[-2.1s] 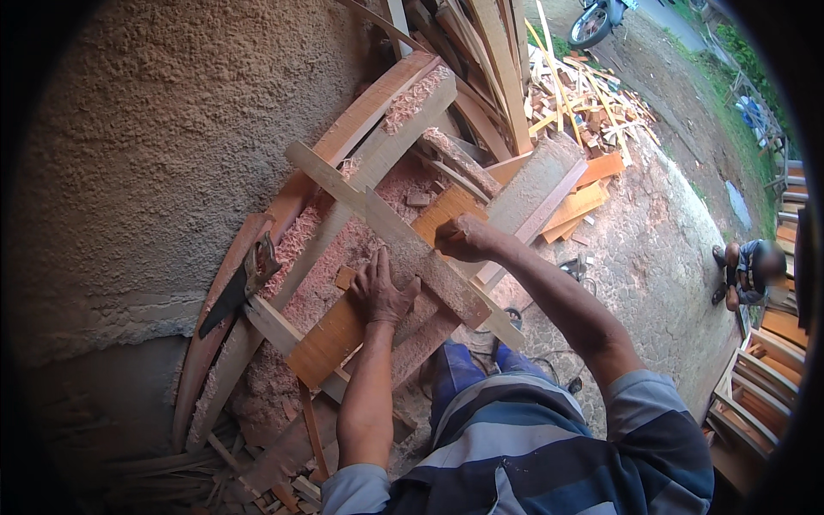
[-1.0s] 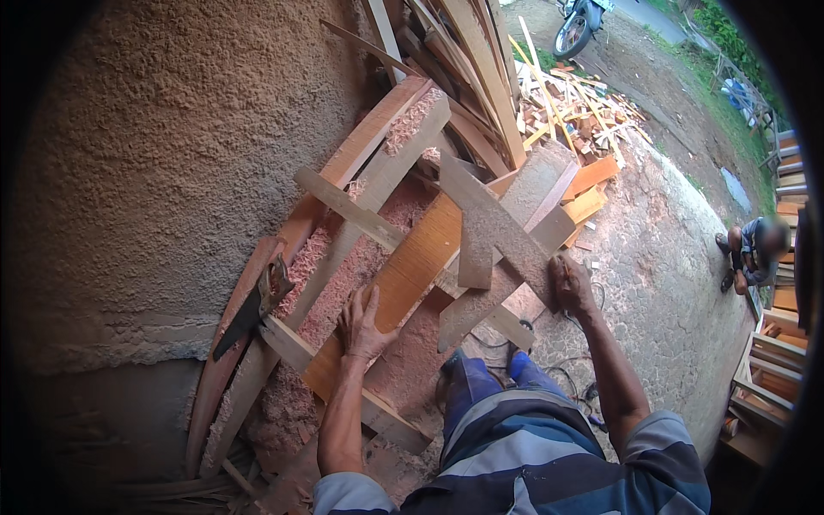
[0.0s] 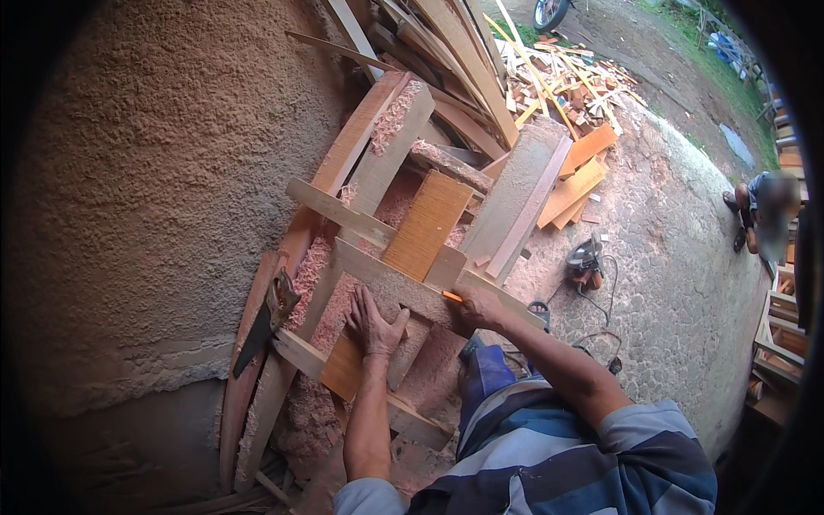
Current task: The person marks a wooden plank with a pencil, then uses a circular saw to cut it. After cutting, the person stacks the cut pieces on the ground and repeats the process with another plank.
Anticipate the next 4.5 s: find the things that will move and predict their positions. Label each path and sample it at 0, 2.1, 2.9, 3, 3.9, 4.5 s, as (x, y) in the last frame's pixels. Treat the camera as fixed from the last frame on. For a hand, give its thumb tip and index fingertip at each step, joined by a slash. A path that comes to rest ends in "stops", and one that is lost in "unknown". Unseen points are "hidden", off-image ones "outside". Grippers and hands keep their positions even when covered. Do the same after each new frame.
orange pencil: (452, 296) (484, 272) (532, 172) stops
wooden square cutting guide: (402, 290) (402, 296) (386, 313) (383, 313) (388, 309) (392, 307)
circular saw: (585, 265) (585, 265) (585, 265) (585, 265) (584, 267) (617, 264)
orange wooden plank: (399, 264) (400, 265) (388, 271) (387, 272) (335, 244) (394, 267)
left hand: (407, 311)/(362, 285) (400, 311)/(359, 290) (388, 321)/(343, 300) (385, 323)/(341, 303) (380, 294)/(329, 274) (394, 320)/(345, 298)
right hand: (453, 302)/(452, 296) (477, 279)/(477, 274) (558, 230)/(558, 210) (559, 245)/(558, 228) (564, 295)/(565, 288) (619, 267)/(616, 256)

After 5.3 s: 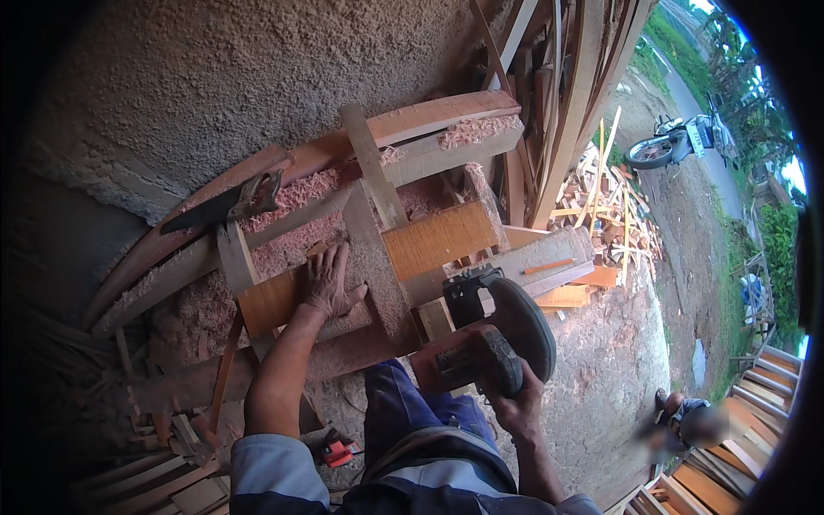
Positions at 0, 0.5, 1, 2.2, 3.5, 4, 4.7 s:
wooden square cutting guide: (377, 273) (377, 265) (379, 264) (377, 260) (375, 245) (372, 242) (381, 273)
circular saw: (489, 337) (441, 328) (439, 330) (432, 307) (407, 259) (401, 245) (520, 208)
orange wooden plank: (360, 268) (364, 272) (362, 272) (364, 274) (310, 293) (304, 294) (308, 286)
right hand: (482, 380)/(496, 357) (434, 373)/(448, 352) (436, 383)/(445, 358) (430, 366)/(438, 345) (407, 309)/(421, 296) (400, 287)/(409, 269) (516, 265)/(544, 240)

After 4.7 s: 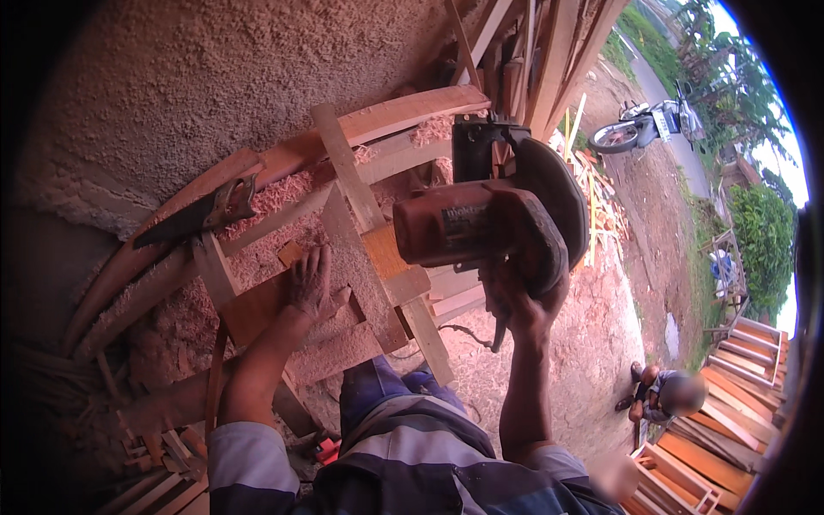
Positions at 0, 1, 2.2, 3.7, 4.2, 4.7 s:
wooden square cutting guide: (360, 273) (306, 269) hidden (411, 305) (454, 315) (379, 285)
circular saw: (502, 212) (561, 392) (494, 341) (486, 340) stops
orange wooden plank: (290, 291) (321, 236) hidden (306, 285) (312, 276) (235, 296)
left hand: (344, 290)/(323, 245) (297, 280)/(283, 235) (345, 269)/(318, 228) (391, 319)/(370, 283) (306, 309)/(302, 260) (243, 365)/(207, 318)
right hand: (500, 265)/(524, 241) (519, 392)/(536, 375) (463, 345)/(467, 338) (427, 367)/(435, 346) (460, 377)/(468, 359) (361, 341)/(359, 336)

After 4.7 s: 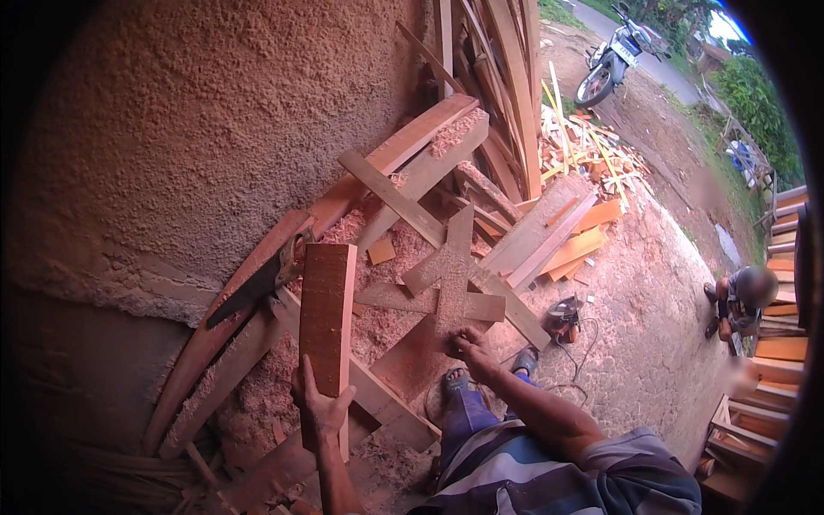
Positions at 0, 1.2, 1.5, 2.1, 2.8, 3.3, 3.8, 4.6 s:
wooden square cutting guide: (453, 283) (489, 282) (489, 282) (489, 282) (489, 282) hidden hidden hidden
orange wooden plank: (327, 328) (640, 327) (661, 341) (659, 308) (649, 280) (638, 247) (630, 245) (625, 283)
orange wooden plank: (573, 248) (573, 248) (573, 248) (573, 248) (573, 248) (572, 248) (603, 240) (633, 245)
left hand: (350, 391)/(304, 357) (639, 365)/(641, 318) (654, 347)/(643, 314) (677, 310)/(665, 305) (621, 310)/(606, 302) (562, 274)/(554, 243) (590, 265)/(588, 236) (625, 251)/(619, 237)
right hand: (454, 339)/(451, 335) (643, 346)/(630, 338) (676, 345)/(664, 341) (669, 310)/(661, 309) (661, 277)/(658, 277) (645, 251)/(644, 248) (635, 252)/(636, 249) (629, 261)/(634, 252)

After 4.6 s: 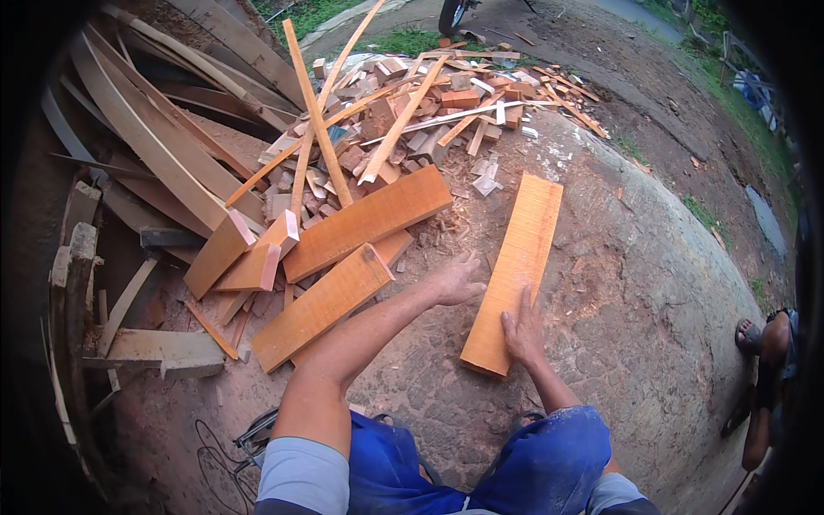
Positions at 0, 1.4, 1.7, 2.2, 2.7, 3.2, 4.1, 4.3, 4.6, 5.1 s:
orange wooden plank: (322, 306) (448, 317) (454, 288) (464, 272) (462, 272) (462, 272) hidden hidden hidden hidden
darker orange wooden plank: (367, 223) (367, 223) (367, 223) (375, 222) (394, 219) (455, 270) (462, 276) stops
light orange wooden plank: (219, 254) (219, 254) (219, 254) (219, 254) (219, 254) (219, 254) (221, 261) (222, 260) (220, 260) (226, 275)
left hand: (483, 292)/(476, 255) (451, 313)/(448, 292) (408, 286)/(396, 251) (352, 260)/(341, 206) (359, 271)/(350, 213) (460, 303)/(436, 258) (244, 241)/(260, 251) (248, 229)/(255, 252) (264, 246)/(241, 217) (262, 247)/(262, 245)
right hand: (508, 312)/(532, 286) (453, 312)/(465, 293) (465, 290)/(478, 271) (457, 319)/(472, 281) (473, 294)/(492, 262) (498, 286)/(524, 261) (490, 290)/(507, 261) (491, 291)/(507, 262) (489, 294)/(505, 264) (487, 296)/(502, 265)

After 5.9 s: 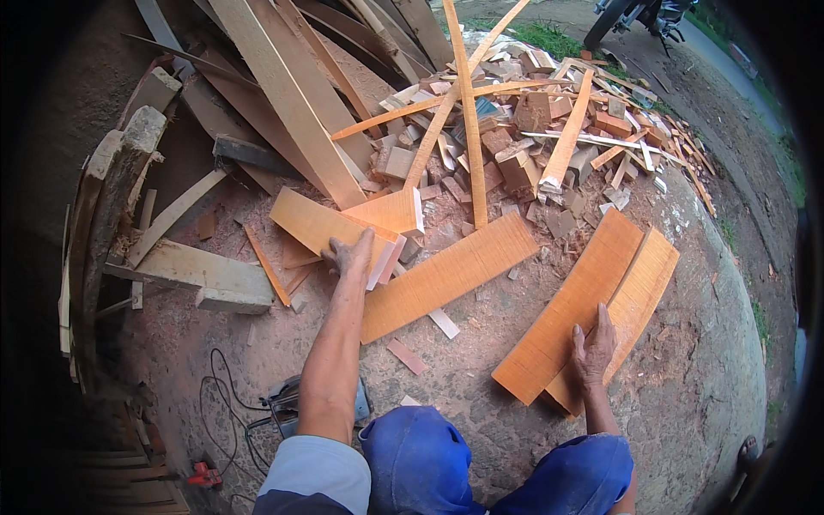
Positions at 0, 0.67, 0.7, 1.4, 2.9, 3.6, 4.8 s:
light orange wooden plank: (328, 232) (336, 271) (339, 279) (547, 363) (627, 334) stops
orange wooden plank: (385, 261) (381, 294) (386, 304) (515, 444) (606, 316) stops
orange wooden plank: (382, 214) (382, 214) (382, 214) (382, 214) (363, 232) (411, 319) (444, 260)
left hand: (365, 231)/(324, 244) (330, 279)/(346, 275) (334, 290)/(350, 285) (490, 400)/(496, 361) (347, 239)/(357, 241) (402, 342)/(390, 319) (423, 262)/(394, 229)
right hand: (578, 329)/(603, 305) (574, 334)/(598, 308) (573, 334)/(597, 307) (537, 363)/(559, 333) (633, 340)/(663, 325) stops

